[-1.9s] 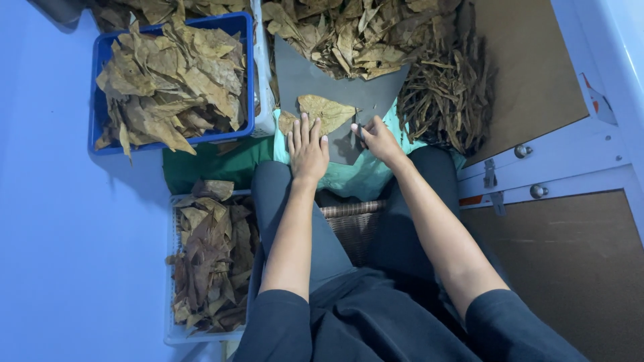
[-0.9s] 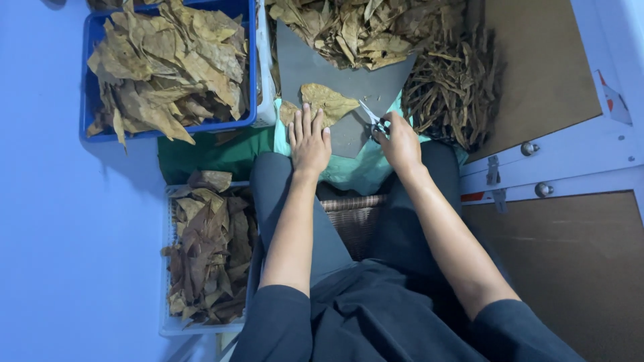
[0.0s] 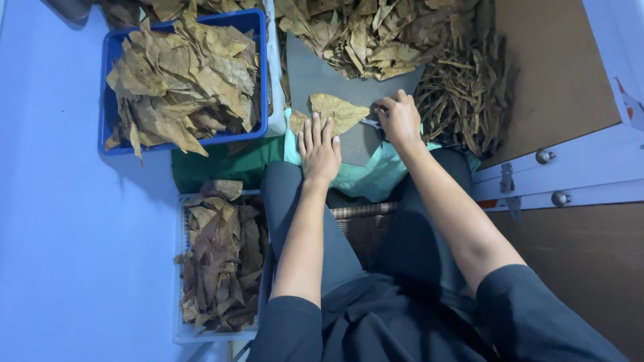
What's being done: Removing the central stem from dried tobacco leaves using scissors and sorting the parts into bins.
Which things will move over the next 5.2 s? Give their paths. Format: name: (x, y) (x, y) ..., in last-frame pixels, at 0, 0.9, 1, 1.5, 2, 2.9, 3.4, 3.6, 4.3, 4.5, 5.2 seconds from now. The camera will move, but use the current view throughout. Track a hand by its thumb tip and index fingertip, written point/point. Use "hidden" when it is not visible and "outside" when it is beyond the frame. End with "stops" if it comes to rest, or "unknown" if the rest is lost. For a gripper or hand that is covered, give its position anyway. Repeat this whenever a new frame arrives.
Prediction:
metal scissors with black handles: (373, 124) (373, 124) (373, 124) (373, 124) (373, 124) (384, 141) (372, 201) (368, 204) (375, 197) stops
yellow-brown dried tobacco leaf: (333, 113) (334, 114) (333, 113) (328, 113) (348, 106) (346, 112) (344, 110) (345, 110) (350, 117) stops
left hand: (337, 138)/(330, 119) (338, 138)/(330, 120) (337, 139)/(330, 120) (336, 140)/(330, 120) (340, 129)/(335, 115) (347, 139)/(344, 119) (346, 137)/(343, 118) (347, 137)/(344, 118) (353, 146)/(350, 127) stops
right hand: (377, 111)/(380, 105) (479, 76)/(486, 76) (473, 77)/(479, 76) (355, 118)/(360, 106) (358, 128)/(366, 128) (387, 144)/(386, 123) (377, 187)/(376, 176) (369, 188)/(372, 180) (364, 184)/(371, 182) (368, 185)/(373, 184) (367, 190)/(372, 184)

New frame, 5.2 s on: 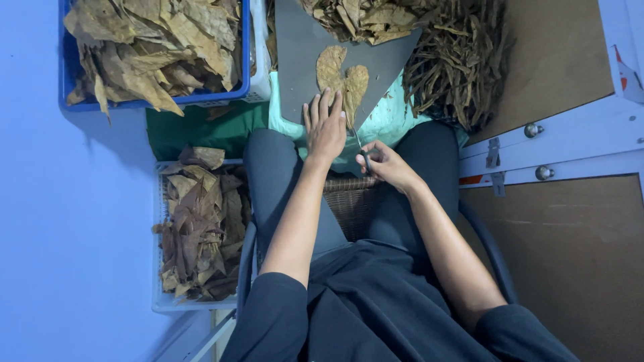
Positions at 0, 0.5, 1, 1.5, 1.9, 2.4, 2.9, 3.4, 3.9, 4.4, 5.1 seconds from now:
metal scissors with black handles: (361, 150) (362, 151) (360, 149) (359, 144) (360, 140) (361, 139) (361, 137) (359, 136) (359, 134) (360, 133) (359, 127)
right hand: (355, 160)/(361, 154) (354, 160)/(361, 154) (352, 153)/(359, 153) (349, 145)/(356, 146) (351, 143)/(358, 145) (352, 141)/(359, 144) (351, 142)/(359, 143) (353, 141)/(361, 140) (351, 139)/(359, 138) (354, 133)/(368, 130) (353, 126)/(369, 124)

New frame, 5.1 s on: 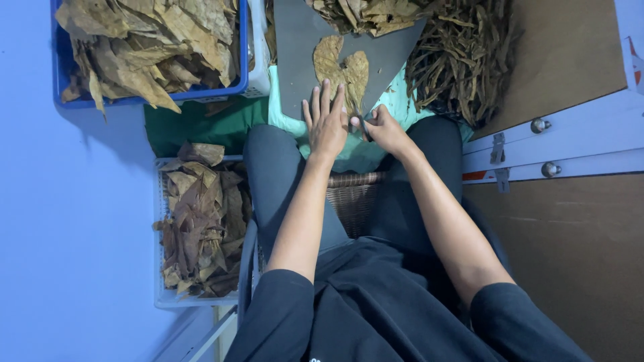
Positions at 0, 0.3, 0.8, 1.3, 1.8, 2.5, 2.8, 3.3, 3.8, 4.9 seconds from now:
metal scissors with black handles: (361, 121) (359, 118) (357, 113) (353, 111) (351, 107) (350, 97) (347, 91) (349, 88) (348, 81) (364, 94)
yellow-brown dried tobacco leaf: (339, 72) (339, 71) (338, 71) (335, 69) (334, 68) (334, 68) (332, 66) (332, 67) (331, 66) (331, 83)
left hand: (344, 109)/(341, 85) (344, 108)/(341, 84) (344, 109)/(341, 83) (344, 111)/(342, 84) (343, 112)/(342, 85) (344, 111)/(343, 85) (343, 109)/(343, 85) (343, 110)/(343, 85) (343, 110)/(343, 92) (328, 79)/(318, 72)
right hand: (355, 120)/(371, 118) (354, 118)/(369, 116) (349, 114)/(365, 111) (348, 109)/(363, 105) (350, 105)/(365, 102) (349, 103)/(364, 96) (347, 100)/(365, 91) (348, 98)/(365, 87) (347, 94)/(364, 82) (364, 104)/(378, 100)

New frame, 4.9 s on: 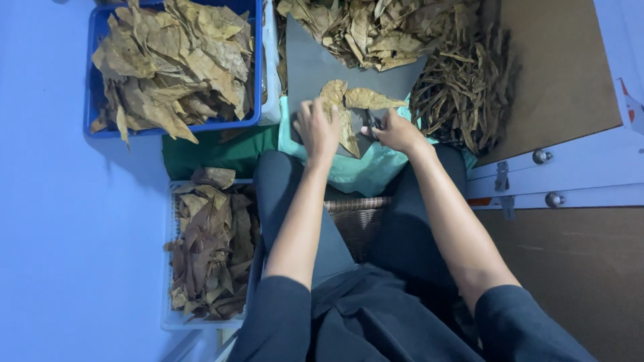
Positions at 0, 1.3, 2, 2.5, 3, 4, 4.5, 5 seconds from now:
metal scissors with black handles: (369, 123) (354, 123) stops
yellow-brown dried tobacco leaf: (338, 113) (327, 110) (320, 109) (319, 102) (331, 111) (341, 121) (343, 123) (343, 127)
left hand: (335, 109)/(326, 103) (311, 88)/(307, 84) (304, 86)/(300, 84) (300, 78)/(302, 80) (320, 89)/(315, 87) (331, 97)/(327, 96) (334, 99)/(331, 100) (338, 101)/(335, 101)
right hand: (369, 133)/(383, 129) (344, 128)/(363, 126) (342, 123)/(360, 126) (351, 123)/(365, 121) (346, 124)/(360, 119) (346, 131)/(357, 126) (347, 127)/(360, 124) (349, 125)/(362, 123)

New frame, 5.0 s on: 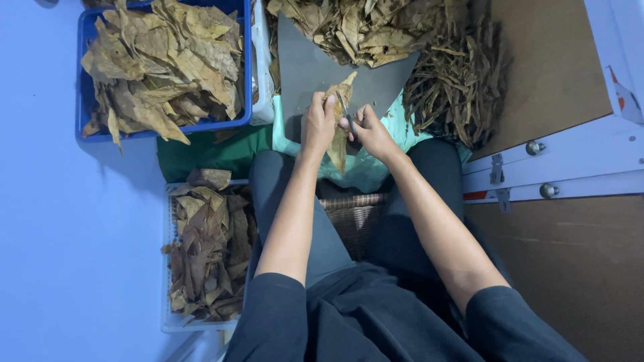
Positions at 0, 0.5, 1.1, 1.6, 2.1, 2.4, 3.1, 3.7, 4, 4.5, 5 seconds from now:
metal scissors with black handles: (347, 118) (347, 116) (348, 117) (349, 116) (360, 108) (361, 108) (366, 114) (367, 109) (356, 143) (346, 150) (347, 151)
yellow-brown dried tobacco leaf: (337, 124) (338, 125) (337, 130) (336, 134) (332, 126) (333, 124) (340, 94) (321, 79) stops
left hand: (331, 98)/(328, 99) (332, 95)/(331, 99) (333, 100)/(333, 102) (334, 101)/(334, 103) (324, 96)/(325, 101) (324, 90)/(323, 94) (345, 95)/(337, 109) (319, 90)/(318, 99) stops
right hand: (342, 122)/(356, 120) (341, 122)/(355, 119) (342, 121)/(356, 117) (342, 119)/(358, 116) (363, 122)/(370, 111) (361, 123)/(368, 114) (350, 111)/(353, 113) (370, 126)/(378, 117) (355, 152)/(355, 142) (337, 153)/(340, 148) (339, 152)/(342, 150)

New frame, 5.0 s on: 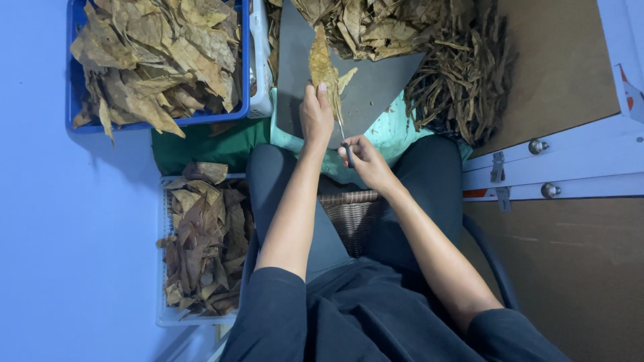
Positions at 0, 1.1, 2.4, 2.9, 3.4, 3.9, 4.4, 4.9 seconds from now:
metal scissors with black handles: (346, 147) (348, 143) (351, 136) (353, 134) stops
yellow-brown dried tobacco leaf: (324, 72) (327, 74) (333, 80) (336, 82) stops
left hand: (321, 86)/(319, 89) (326, 92)/(322, 92) (334, 95)/(330, 99) (339, 98)/(335, 106) (341, 102)/(337, 111) (339, 93)/(332, 100) (337, 94)/(333, 103) (340, 96)/(333, 108)
right hand: (338, 148)/(341, 146) (338, 144)/(344, 144) (341, 134)/(349, 130) stops

